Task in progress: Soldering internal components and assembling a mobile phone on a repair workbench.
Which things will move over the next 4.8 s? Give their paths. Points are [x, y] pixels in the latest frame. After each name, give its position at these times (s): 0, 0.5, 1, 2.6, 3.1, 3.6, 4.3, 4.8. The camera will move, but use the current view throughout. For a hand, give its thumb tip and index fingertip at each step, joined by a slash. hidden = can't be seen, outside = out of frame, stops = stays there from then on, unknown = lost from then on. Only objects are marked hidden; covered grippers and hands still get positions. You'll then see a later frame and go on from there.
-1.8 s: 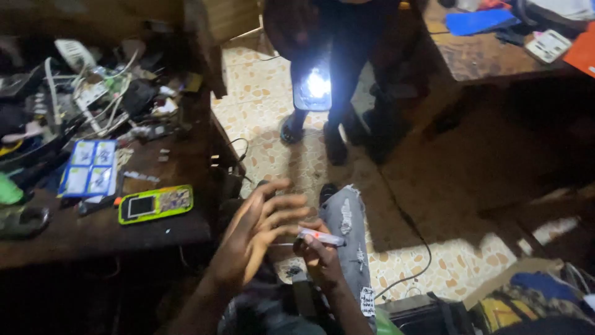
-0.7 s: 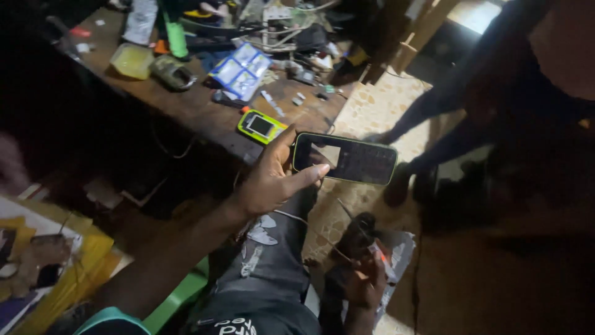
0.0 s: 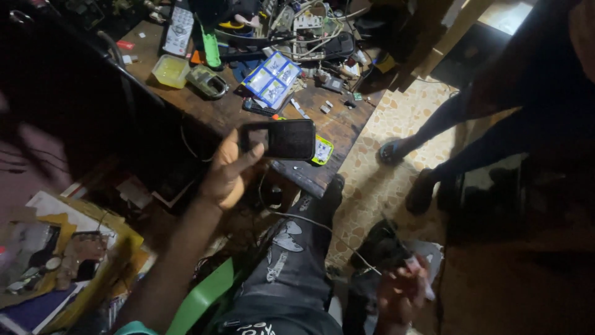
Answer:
white soldering iron with red light: [411, 262] [400, 232] [407, 262] hidden [375, 288] [413, 271] [414, 250] [398, 147]
black phone front cover with keypad: [277, 140] [346, 220] [330, 247] [334, 249] [325, 266] [312, 151] [319, 95] [315, 96]
opened lime green phone: [319, 149] [319, 149] [319, 149] [319, 149] [319, 149] [319, 149] [319, 149] [302, 138]
left hand: [262, 148]/[262, 123] [324, 227]/[331, 196] [330, 253]/[350, 234] [332, 259]/[340, 257] [311, 287]/[340, 237] [314, 170]/[325, 136] [318, 111]/[326, 81] [294, 154]/[295, 122]
right hand: [423, 275]/[421, 257] [371, 260]/[398, 233] [367, 253]/[394, 242] unknown

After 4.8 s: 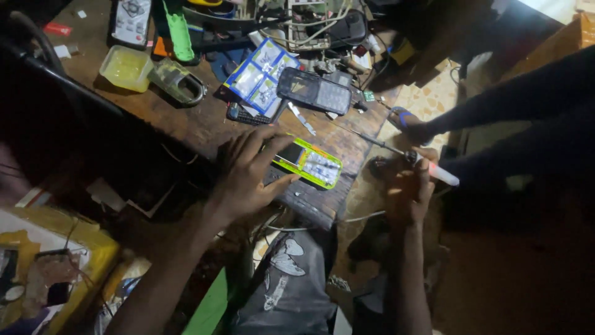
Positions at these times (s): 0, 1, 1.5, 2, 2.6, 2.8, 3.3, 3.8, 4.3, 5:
white soldering iron with red light: [418, 162] [375, 176] [390, 172] [381, 159] [374, 175] [382, 177] [411, 180] [417, 184] [428, 185] [413, 181]
left hand: [295, 178]/[297, 141] [268, 153]/[284, 125] [303, 210]/[300, 195] [299, 196]/[297, 192] [302, 188]/[299, 181] [300, 170]/[299, 165] [287, 94]/[310, 89] [279, 89]/[293, 90] [264, 68]/[280, 57] [285, 85]/[292, 79]
right hand: [426, 160]/[417, 155] [386, 174]/[373, 171] [401, 173]/[391, 171] [393, 164]/[384, 158] [388, 175]/[372, 169] [398, 177]/[384, 173] [429, 181]/[414, 174] [437, 186]/[418, 180] [445, 190]/[431, 184] [427, 181]/[419, 175]

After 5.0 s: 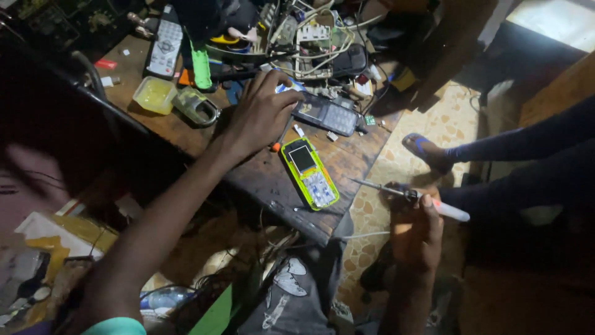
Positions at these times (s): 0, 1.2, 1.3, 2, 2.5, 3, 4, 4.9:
white soldering iron with red light: [414, 196] [421, 201] [418, 202] [420, 200] [416, 201] [422, 203] [428, 201] [437, 205]
left hand: [292, 106]/[298, 100] [294, 120]/[300, 116] [295, 123]/[301, 119] [308, 103]/[316, 100] [279, 123]/[287, 121] [288, 149]/[300, 144] [288, 105]/[294, 99] [304, 139]/[312, 136]
right hand: [427, 196]/[419, 191] [435, 202]/[426, 200] [432, 202]/[423, 200] [432, 202]/[422, 202] [431, 197]/[420, 194] [436, 200]/[424, 196] [442, 199]/[432, 195] [453, 203]/[441, 199]

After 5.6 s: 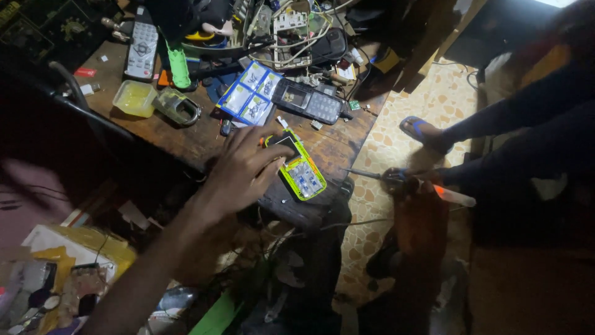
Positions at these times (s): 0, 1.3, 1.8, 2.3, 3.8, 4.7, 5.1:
white soldering iron with red light: [416, 185] [427, 218] [366, 215] [333, 250] [313, 241] [339, 244] [342, 248]
left hand: [281, 161]/[288, 154] [293, 229]/[288, 211] [290, 224]/[285, 214] [288, 268]/[285, 271] [281, 275]/[287, 276] [301, 289]/[306, 276] [304, 296]/[308, 287]
right hand: [447, 203]/[433, 179] [405, 220]/[427, 218] [375, 239]/[380, 233] [319, 288]/[322, 283] [308, 279]/[300, 266] [312, 272]/[324, 270] [327, 276]/[333, 281]

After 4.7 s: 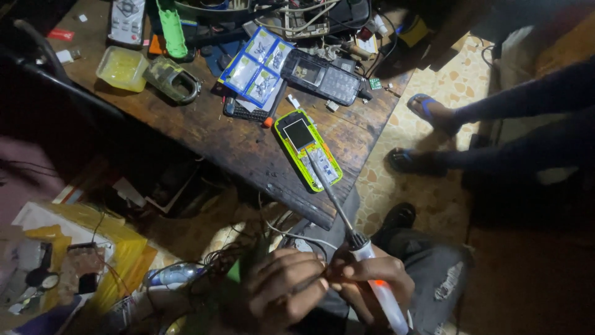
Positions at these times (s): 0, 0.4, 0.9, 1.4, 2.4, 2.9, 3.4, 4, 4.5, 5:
white soldering iron with red light: [361, 247] [360, 248] [346, 231] [368, 175] [389, 170] [360, 210] [360, 187] [360, 180] [357, 174] [365, 188]
left hand: [320, 299]/[325, 285] [322, 307]/[326, 295] [295, 287]/[310, 278] [292, 182]/[295, 178] [300, 184]/[303, 176] [316, 213]/[312, 216] [308, 182]/[303, 177] [306, 184]/[315, 179] stops
right hand: [329, 277]/[343, 275] [343, 278]/[349, 283] [325, 265]/[336, 261] [333, 204]/[355, 186] [350, 190]/[371, 184] [325, 237]/[342, 235] [333, 196]/[345, 210] [338, 190]/[347, 194] [346, 199]/[347, 192] [358, 198]/[357, 197]

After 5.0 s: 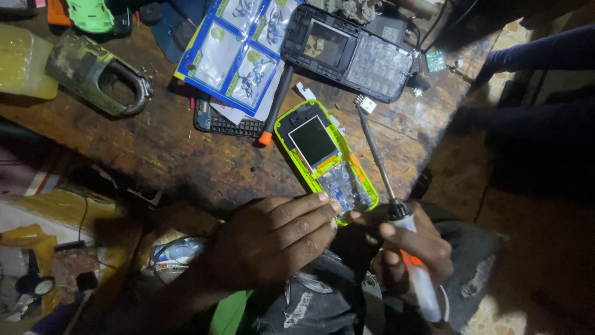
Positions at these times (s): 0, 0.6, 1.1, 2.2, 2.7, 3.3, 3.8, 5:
white soldering iron with red light: [400, 214] [566, 164] [475, 148] [463, 147] [462, 149] [462, 151] stops
right hand: [392, 232]/[388, 224] [588, 153]/[551, 131] [492, 141]/[473, 159] [484, 136]/[465, 153] [484, 137]/[463, 152] [484, 139]/[469, 151] [482, 137]/[456, 142] [487, 141]/[465, 134]

